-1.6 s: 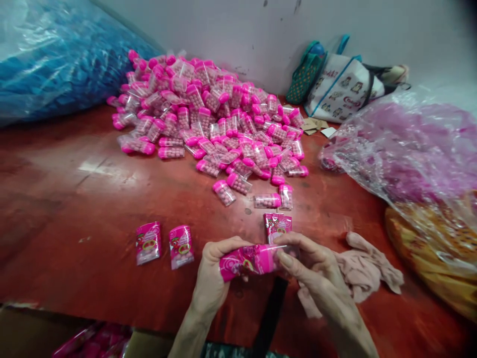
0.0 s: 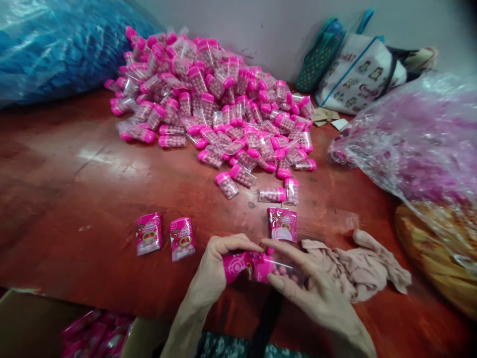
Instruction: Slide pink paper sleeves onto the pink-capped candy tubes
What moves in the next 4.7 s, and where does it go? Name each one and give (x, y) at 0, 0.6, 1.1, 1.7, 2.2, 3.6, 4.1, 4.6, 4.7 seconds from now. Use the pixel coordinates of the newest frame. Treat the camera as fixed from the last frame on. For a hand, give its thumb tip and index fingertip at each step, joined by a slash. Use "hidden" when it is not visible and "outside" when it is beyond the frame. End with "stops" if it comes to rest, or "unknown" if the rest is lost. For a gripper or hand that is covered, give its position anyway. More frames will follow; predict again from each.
pink-capped clear candy tube: (276, 271) (274, 247) (267, 251) (268, 251) (269, 254) (252, 256) (254, 262) (259, 263) (255, 274)
pink printed sleeve: (240, 266) (247, 228) (242, 225) (241, 228) (245, 228) (239, 223) (238, 229) (244, 230) (238, 239)
left hand: (259, 259)/(264, 254) (255, 236)/(256, 228) (257, 239)/(255, 234) (258, 242)/(256, 238) (260, 247)/(258, 238) (241, 229)/(255, 231) (243, 238)/(259, 246) (249, 243)/(267, 255) (239, 253)/(261, 265)
right hand: (272, 276)/(263, 249) (271, 247)/(268, 227) (263, 249)/(261, 261) (258, 251)/(257, 265) (259, 253)/(265, 273) (250, 263)/(237, 267) (252, 269)/(247, 233) (256, 267)/(242, 247) (252, 286)/(247, 250)

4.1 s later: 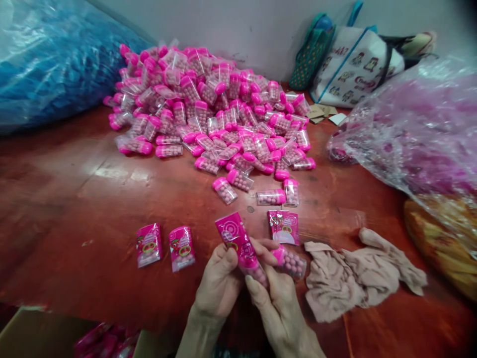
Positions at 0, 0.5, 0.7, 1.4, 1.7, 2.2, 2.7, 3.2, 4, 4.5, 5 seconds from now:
pink-capped clear candy tube: (253, 271) (258, 272) (253, 284) (265, 273) (262, 282) (261, 274) (261, 267) (256, 275) (253, 266) (256, 260) (254, 259)
pink printed sleeve: (235, 237) (241, 237) (235, 247) (241, 243) (238, 253) (238, 234) (253, 234) (265, 234) (265, 231) (259, 225) (256, 226)
left hand: (238, 247)/(257, 254) (245, 251)/(265, 263) (234, 263)/(259, 273) (248, 246)/(268, 257) (248, 252)/(267, 272) (241, 242)/(260, 250) unknown
right hand: (251, 278)/(245, 240) (254, 276)/(241, 255) (251, 296)/(245, 258) (254, 277)/(246, 247) (249, 286)/(238, 267) unknown

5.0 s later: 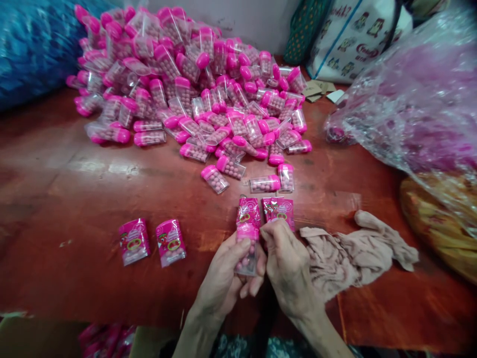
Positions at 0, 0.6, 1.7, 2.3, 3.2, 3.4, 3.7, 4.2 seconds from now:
pink-capped clear candy tube: (247, 251) (248, 252) (244, 249) (242, 250) (263, 265) (265, 256) (257, 259) (258, 255)
pink printed sleeve: (248, 216) (245, 216) (243, 214) (241, 214) (259, 233) (267, 223) (249, 223) (250, 220)
left hand: (251, 238)/(259, 247) (252, 243)/(255, 249) (248, 239)/(250, 248) (247, 238)/(249, 246) (243, 249)/(249, 262) (235, 255)/(244, 254) (256, 252)/(271, 243) (245, 240)/(254, 234)
right hand: (270, 237)/(259, 244) (276, 252)/(257, 242) (268, 247)/(252, 242) (263, 248)/(252, 253) (253, 265)/(247, 240) (258, 260)/(248, 244) (258, 279)/(252, 254) (259, 277)/(246, 257)

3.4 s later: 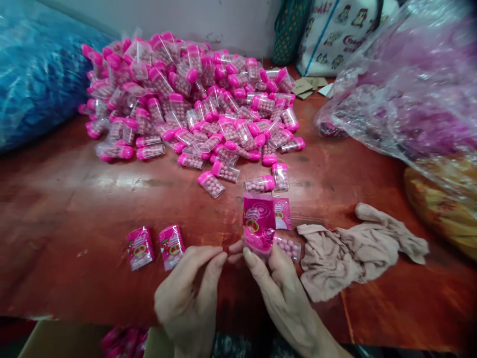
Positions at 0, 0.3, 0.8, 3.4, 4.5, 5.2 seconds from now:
pink-capped clear candy tube: (258, 255) (252, 258) (252, 254) (235, 276) (232, 261) (230, 256)
pink printed sleeve: (259, 223) (242, 224) (243, 221) (207, 245) (225, 228) (222, 226)
left hand: (228, 255)/(235, 253) (248, 251)/(260, 241) (238, 240)/(245, 233) (216, 253)/(237, 252) (220, 252)/(225, 244) (216, 244)/(220, 249)
right hand: (250, 259)/(241, 244) (254, 277)/(247, 254) (255, 276)/(241, 256) (221, 286)/(219, 284) (241, 265)/(234, 234) (226, 273)/(228, 234)

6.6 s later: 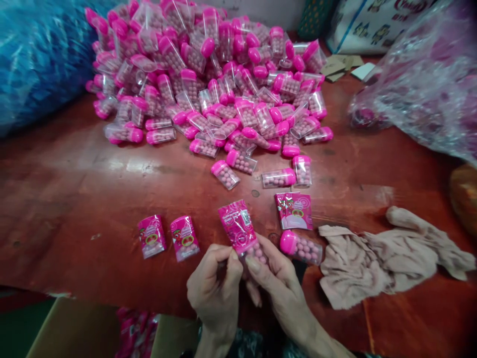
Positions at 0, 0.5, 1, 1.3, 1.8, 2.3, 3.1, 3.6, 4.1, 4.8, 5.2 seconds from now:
pink-capped clear candy tube: (253, 255) (256, 252) (254, 253) (255, 254) (256, 252) (258, 255) (242, 257) (254, 269) (260, 265) (242, 263) (259, 267)
pink printed sleeve: (238, 225) (243, 220) (240, 222) (243, 221) (244, 220) (242, 225) (227, 222) (237, 234) (242, 230) (241, 225) (278, 241)
left hand: (233, 253)/(239, 259) (233, 256)/(240, 255) (229, 254)/(239, 245) (231, 249)/(240, 241) (238, 245)/(241, 254) (238, 254)/(243, 260) (230, 231)/(241, 231) (253, 253)/(260, 244) (255, 250)/(267, 242) (253, 252)/(241, 245) (280, 268)/(268, 250)
right hand: (251, 258)/(241, 245) (254, 258)/(250, 234) (251, 256)/(247, 234) (253, 259)/(250, 234) (252, 257)/(251, 233) (252, 260)/(254, 233) (237, 275)/(232, 273) (248, 276)/(248, 290) (252, 278)/(245, 292) (288, 254)/(275, 274) (283, 242)/(275, 256)

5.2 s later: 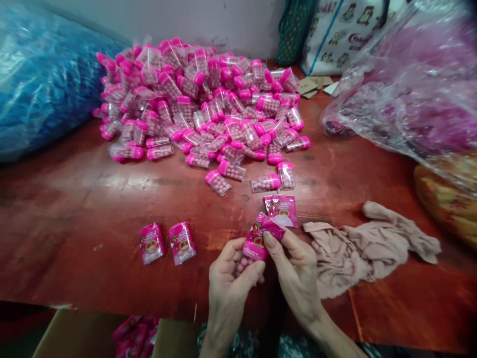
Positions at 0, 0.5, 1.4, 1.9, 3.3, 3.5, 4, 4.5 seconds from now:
pink-capped clear candy tube: (248, 262) (242, 259) (245, 258) (247, 257) (252, 252) (250, 253) (258, 251) (249, 251)
pink printed sleeve: (264, 237) (262, 232) (266, 234) (276, 238) (271, 226) (270, 226) (280, 235) (279, 235)
left hand: (266, 260)/(256, 246) (259, 258)/(247, 250) (245, 256)/(253, 263) (247, 259)/(254, 251) (250, 252)/(253, 267) (248, 247)/(253, 261) (259, 264)/(259, 246) (258, 265)/(249, 232)
right hand: (267, 236)/(261, 249) (253, 246)/(258, 238) (246, 258)/(248, 251) (247, 263)/(248, 251) (260, 245)/(255, 246) (259, 244)/(255, 247) (270, 249)/(258, 236) (267, 249)/(261, 223)

